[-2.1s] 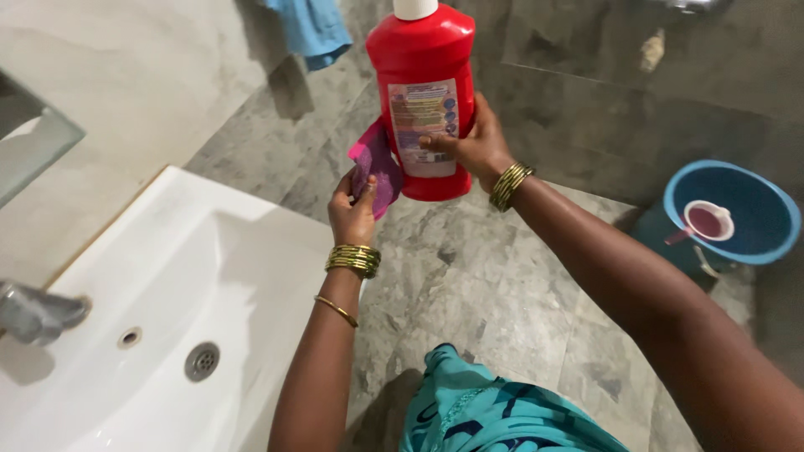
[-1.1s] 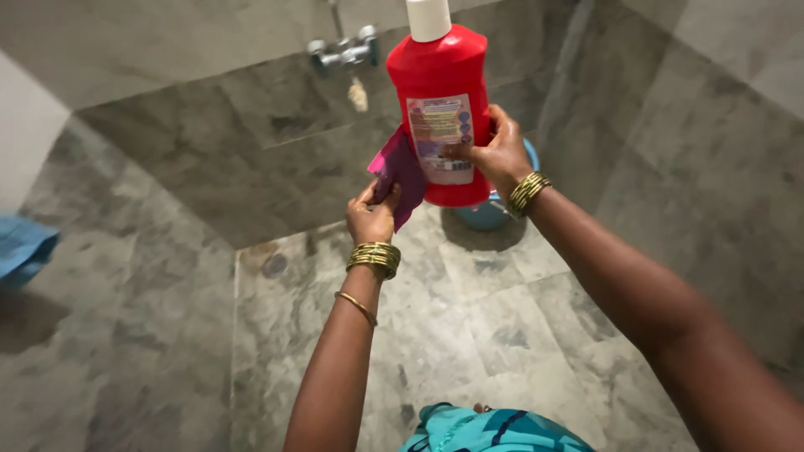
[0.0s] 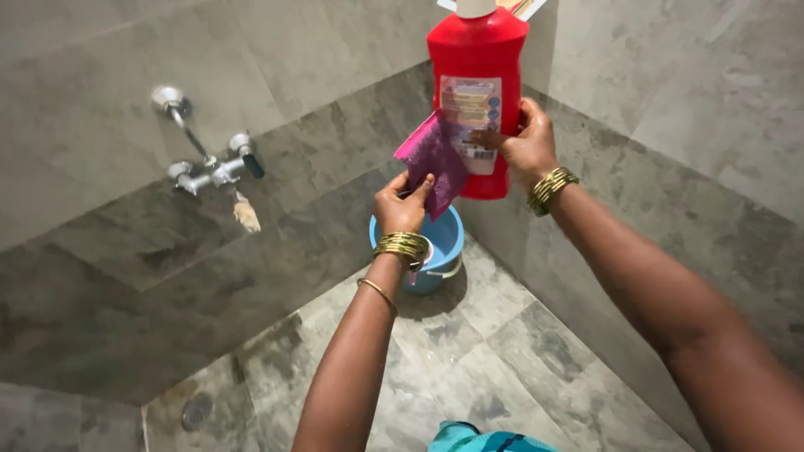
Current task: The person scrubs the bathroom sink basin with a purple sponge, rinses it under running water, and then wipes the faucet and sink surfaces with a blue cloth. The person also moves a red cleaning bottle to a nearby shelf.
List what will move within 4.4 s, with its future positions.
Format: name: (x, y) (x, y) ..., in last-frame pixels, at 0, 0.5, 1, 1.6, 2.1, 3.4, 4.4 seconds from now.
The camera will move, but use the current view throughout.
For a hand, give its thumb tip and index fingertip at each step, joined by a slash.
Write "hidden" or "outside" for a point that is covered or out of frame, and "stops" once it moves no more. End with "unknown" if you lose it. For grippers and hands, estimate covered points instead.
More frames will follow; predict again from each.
red cleaner bottle: (476, 98) (536, 13) outside outside outside outside (522, 7)
purple sponge: (435, 161) (453, 62) (476, 6) outside outside outside outside
left hand: (432, 176)/(420, 170) (452, 102)/(443, 101) (472, 47)/(463, 48) (488, 26)/(478, 20) (476, 0)/outside (470, 49)/(475, 18) (477, 70)/(472, 24)
right hand: (476, 135)/(494, 102) (530, 45)/(557, 19) outside outside outside outside (496, 17)/outside

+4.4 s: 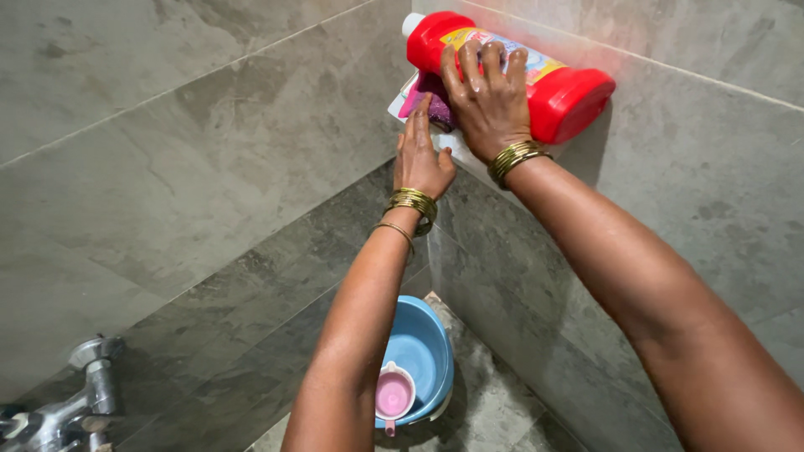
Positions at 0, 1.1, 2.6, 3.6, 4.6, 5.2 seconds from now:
red cleaner bottle: (509, 73) (478, 37) (487, 26) hidden hidden hidden
left hand: (444, 151)/(425, 92) (470, 109)/(418, 52) (415, 184)/(383, 135) (239, 349)/(165, 316) unknown
right hand: (462, 84)/(456, 45) (485, 122)/(501, 65) (422, 181)/(412, 129) (239, 357)/(215, 284) unknown

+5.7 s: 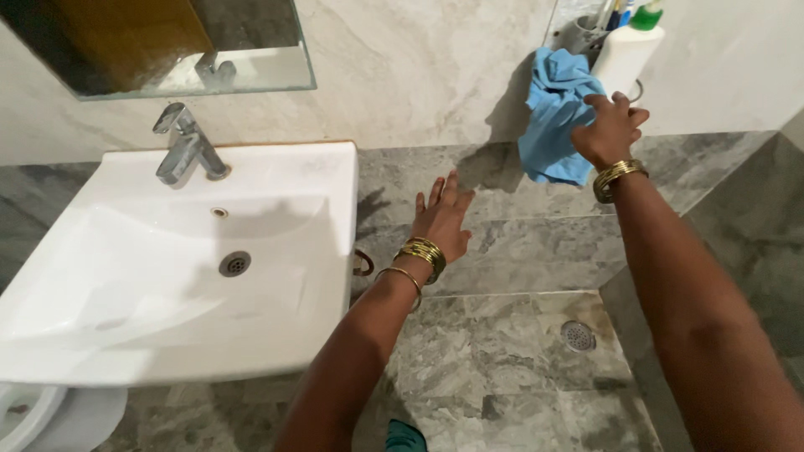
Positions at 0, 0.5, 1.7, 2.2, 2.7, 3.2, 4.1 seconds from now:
blue cloth: (558, 116) (557, 118) (507, 236) (387, 298) (314, 313) (268, 254) (247, 202)
left hand: (466, 235)/(471, 193) (511, 210)/(515, 161) (465, 187)/(480, 168) (308, 236)/(337, 214) (92, 327)/(100, 323) (123, 279)/(111, 272) (175, 197)/(174, 191)
right hand: (585, 134)/(584, 103) (575, 130)/(584, 100) (529, 192)/(523, 166) (413, 289)/(396, 275) (321, 304)/(310, 302) (190, 222)/(192, 202) (198, 144)/(176, 126)

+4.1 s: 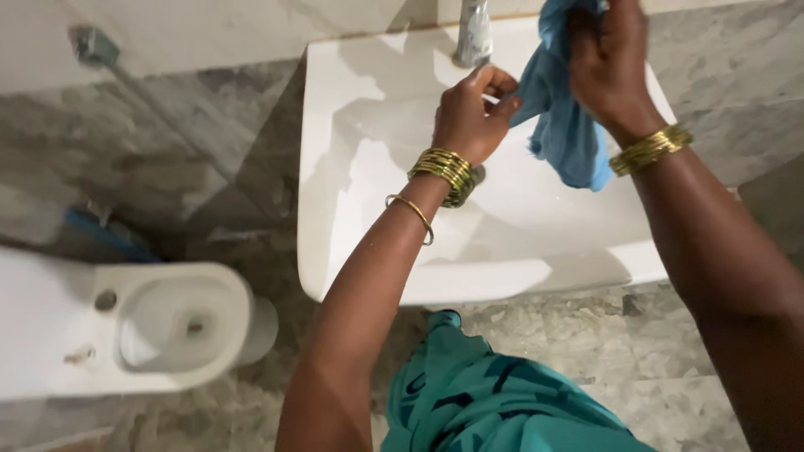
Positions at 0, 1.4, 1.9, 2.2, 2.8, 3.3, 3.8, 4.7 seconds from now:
blue cloth: (564, 107) (499, 35) (497, 39) (499, 31) (504, 42) (530, 49) (477, 74) (472, 81)
left hand: (517, 101)/(513, 91) (473, 41)/outside (490, 38)/(473, 3) (481, 56)/(465, 20) (529, 94)/(485, 82) (520, 123)/(507, 116) (470, 100)/(460, 87) (452, 77)/(442, 61)
right hand: (589, 17)/outside outside outside outside outside outside (483, 39)/(474, 27) (467, 46)/(508, 9)

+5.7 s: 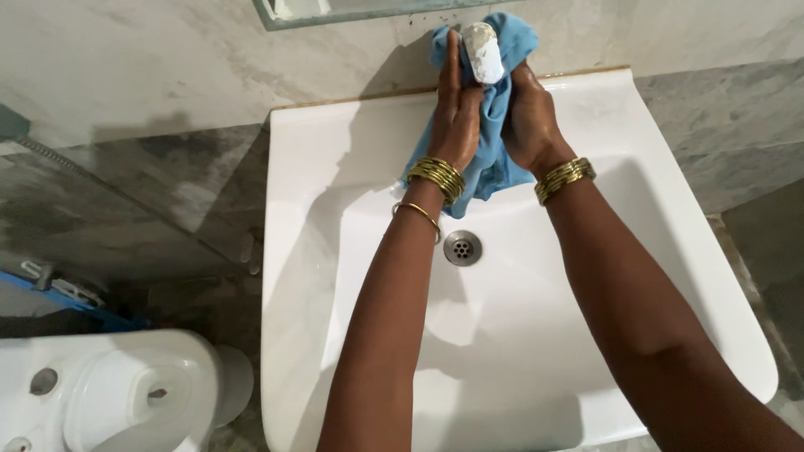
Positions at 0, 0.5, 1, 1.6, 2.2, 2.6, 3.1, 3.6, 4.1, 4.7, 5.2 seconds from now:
blue cloth: (487, 116) (488, 119) (482, 122) (491, 121) (494, 134) (490, 153) (494, 156) (477, 126) (490, 183) (493, 172) (504, 155)
left hand: (474, 90)/(449, 33) (477, 83)/(453, 24) (473, 95)/(447, 48) (488, 104)/(449, 51) (488, 96)/(472, 123) (486, 116)/(473, 165) (484, 149)/(469, 172) (465, 123)/(448, 88) (468, 155)/(447, 135) (464, 155)/(452, 128) (484, 171)/(482, 145)
right hand: (519, 56)/(479, 53) (507, 48)/(478, 48) (506, 54)/(472, 55) (511, 71)/(488, 76) (498, 90)/(490, 101) (495, 90)/(479, 95) (500, 118)/(492, 133) (483, 118)/(489, 125) (518, 116)/(510, 107) (520, 118)/(518, 130) (520, 148)/(515, 141)

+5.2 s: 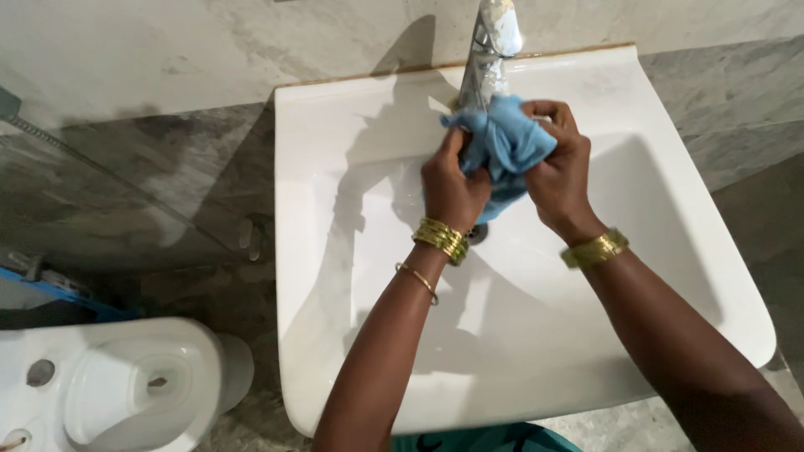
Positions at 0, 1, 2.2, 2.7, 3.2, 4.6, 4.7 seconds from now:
blue cloth: (502, 148) (484, 154) (473, 141) (478, 151) (546, 131) (525, 133) (517, 137)
left hand: (482, 165)/(480, 139) (448, 110)/(460, 77) (447, 121)/(452, 93) (460, 141)/(449, 124) (499, 151)/(476, 131) (509, 176)/(489, 107) (509, 183)/(487, 106)
right hand: (519, 141)/(515, 134) (499, 88)/(510, 47) (491, 88)/(489, 81) (485, 145)/(497, 126) (590, 78)/(599, 52) (515, 110)/(516, 94) (497, 119)/(496, 100)

